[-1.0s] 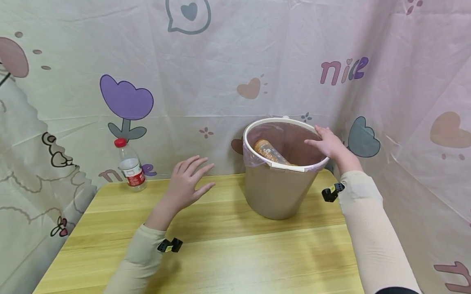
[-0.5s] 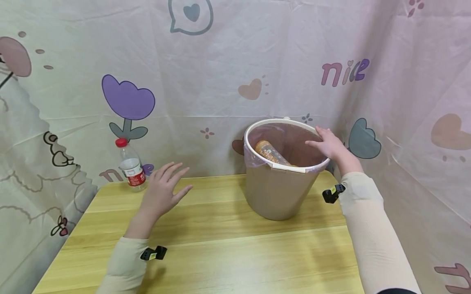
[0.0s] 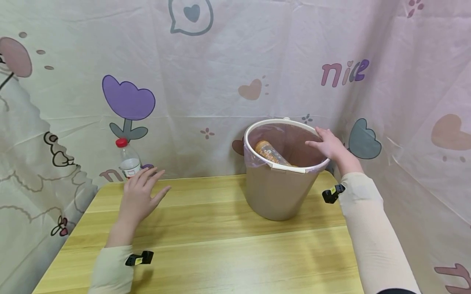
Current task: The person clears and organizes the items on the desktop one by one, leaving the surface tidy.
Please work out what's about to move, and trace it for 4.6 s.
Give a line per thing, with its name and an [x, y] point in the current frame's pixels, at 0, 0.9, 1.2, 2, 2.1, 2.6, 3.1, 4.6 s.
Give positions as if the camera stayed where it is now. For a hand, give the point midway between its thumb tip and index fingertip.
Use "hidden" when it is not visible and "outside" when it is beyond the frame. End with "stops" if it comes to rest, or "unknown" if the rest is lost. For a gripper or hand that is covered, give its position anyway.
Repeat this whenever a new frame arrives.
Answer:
left hand: [159, 182] [126, 174] [118, 169] [112, 156] [113, 154] [114, 152] [117, 153] [125, 160]

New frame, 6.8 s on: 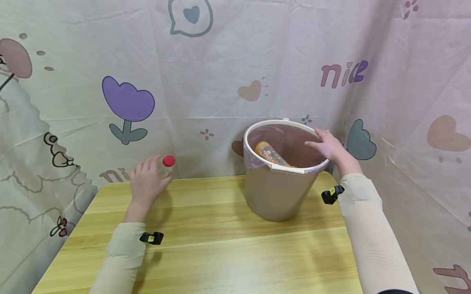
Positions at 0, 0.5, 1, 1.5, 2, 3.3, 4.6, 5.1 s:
clear plastic bottle with red cap: [161, 168] [173, 162] [189, 157] [204, 149] [219, 144] [252, 127] [282, 136] [284, 138]
left hand: [159, 165] [173, 159] [190, 154] [205, 147] [219, 140] [252, 131] [283, 135] [286, 136]

